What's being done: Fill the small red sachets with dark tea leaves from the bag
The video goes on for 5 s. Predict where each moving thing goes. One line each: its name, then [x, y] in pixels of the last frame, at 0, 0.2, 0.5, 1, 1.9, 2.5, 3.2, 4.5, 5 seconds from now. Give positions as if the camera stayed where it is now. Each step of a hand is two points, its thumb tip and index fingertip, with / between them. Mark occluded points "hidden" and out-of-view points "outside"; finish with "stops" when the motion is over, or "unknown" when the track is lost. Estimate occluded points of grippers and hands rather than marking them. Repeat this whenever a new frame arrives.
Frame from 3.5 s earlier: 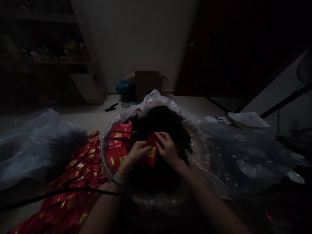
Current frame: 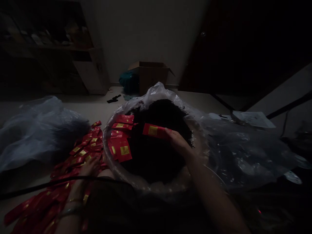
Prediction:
red sachet with gold label: [156, 131] [154, 137] [159, 138] [158, 136] [157, 138] [146, 129] [145, 132] [150, 130] [146, 126]
handful of dark tea leaves: hidden hidden hidden hidden hidden hidden hidden [158, 119] [152, 121]
right hand: [163, 127]/[158, 134] [162, 130]/[158, 138] [157, 135]/[156, 140] [157, 134]/[157, 139] unknown

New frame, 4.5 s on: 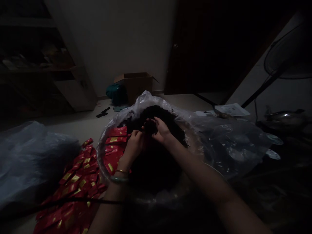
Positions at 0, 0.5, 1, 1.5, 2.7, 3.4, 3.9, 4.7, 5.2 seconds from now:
red sachet with gold label: [145, 138] [141, 136] [139, 141] [143, 138] [142, 139] [140, 138] [146, 145] [148, 143] [152, 144]
handful of dark tea leaves: [151, 127] [145, 130] hidden hidden hidden hidden hidden hidden hidden
left hand: [142, 136]/[145, 137] [139, 137]/[143, 137] [138, 138]/[141, 137] [147, 144]/[144, 133] [146, 142]/[141, 134] [146, 142]/[140, 132] [146, 137]/[147, 137] [155, 151]/[153, 146] [151, 154]/[154, 139]
right hand: [153, 118]/[149, 119] [144, 120]/[139, 129] [140, 140]/[139, 136] [145, 135]/[147, 139] [157, 150]/[152, 147] [145, 140]/[143, 135] [151, 135]/[148, 134] [149, 135]/[149, 136] [153, 134]/[154, 134]

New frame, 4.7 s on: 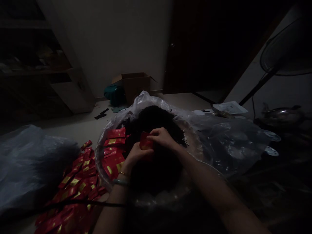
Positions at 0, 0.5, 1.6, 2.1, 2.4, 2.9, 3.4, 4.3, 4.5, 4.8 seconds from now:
red sachet with gold label: [146, 144] [150, 145] [145, 143] [146, 144] [150, 149] [150, 150] [151, 150] [150, 153] [149, 154] [146, 153]
black handheld heat sealer: hidden hidden [164, 141] [161, 134] [154, 139] [154, 139] [153, 139] [153, 141] [151, 141] [163, 136]
left hand: [154, 152]/[152, 147] [149, 156]/[153, 140] [153, 144]/[151, 143] [155, 146]/[153, 145] [159, 152]/[156, 151] [159, 155]/[155, 153] [159, 155]/[156, 153] [152, 143]/[153, 144] [152, 145]/[153, 145] [149, 142]/[149, 140]
right hand: [148, 137]/[148, 137] [152, 135]/[152, 135] [166, 146]/[165, 141] [164, 137]/[162, 135] [158, 145]/[155, 140] [158, 143]/[155, 139] [157, 144]/[155, 139] [156, 145]/[154, 141] [155, 146]/[153, 141] [164, 143]/[162, 140]

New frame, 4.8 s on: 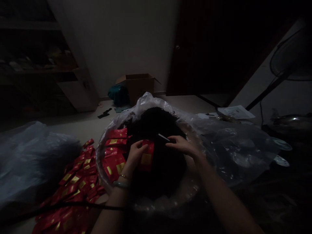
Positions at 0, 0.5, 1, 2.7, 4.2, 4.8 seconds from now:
red sachet with gold label: [146, 155] [150, 157] [165, 154] hidden hidden hidden
red sachet with gold label: hidden hidden hidden hidden [143, 138] [152, 150]
black handheld heat sealer: [164, 138] hidden hidden [166, 147] stops
right hand: [165, 146]/[163, 142] [151, 145]/[151, 145] [165, 141]/[164, 143] [122, 162]/[123, 157] [142, 139]/[143, 140] [155, 142]/[150, 134]

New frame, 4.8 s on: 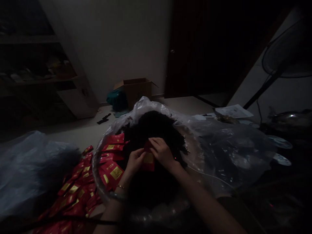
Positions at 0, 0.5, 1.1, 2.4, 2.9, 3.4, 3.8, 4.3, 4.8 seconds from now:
red sachet with gold label: [149, 155] [149, 152] [149, 150] [144, 156] [150, 152] [147, 151] [140, 148] [139, 150] [139, 152]
left hand: [147, 152]/[149, 150] [147, 153]/[149, 148] [141, 146]/[144, 149] [132, 144]/[136, 153] [149, 159]/[147, 144] [145, 158]/[146, 148] [141, 152]/[137, 144] [142, 153]/[139, 141] [135, 151]/[138, 148]
right hand: [151, 147]/[146, 139] [152, 147]/[152, 150] [147, 156]/[145, 152] [147, 152]/[146, 158] [154, 142]/[146, 151] [155, 139]/[144, 151] [160, 156]/[162, 158] [149, 148]/[156, 140] [135, 138]/[141, 125]

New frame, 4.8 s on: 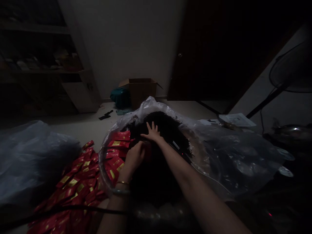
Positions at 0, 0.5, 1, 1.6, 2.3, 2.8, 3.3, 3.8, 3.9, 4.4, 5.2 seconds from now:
left hand: [143, 148]/[146, 146] [140, 150]/[143, 150] [144, 152]/[147, 151] [151, 156]/[148, 139] [151, 154]/[149, 147] [151, 155]/[149, 147] [150, 155]/[149, 145] [152, 156]/[152, 146] [152, 155]/[151, 146] [149, 151]/[147, 143] [150, 151]/[148, 143]
right hand: [141, 136]/[147, 124] [147, 150]/[146, 147] [149, 158]/[142, 147] [152, 148]/[150, 150] [146, 142]/[149, 153] [153, 141]/[148, 150] [156, 147]/[151, 149] [153, 152]/[153, 155] [153, 152]/[154, 155] [159, 168]/[154, 143] [164, 149]/[159, 140]

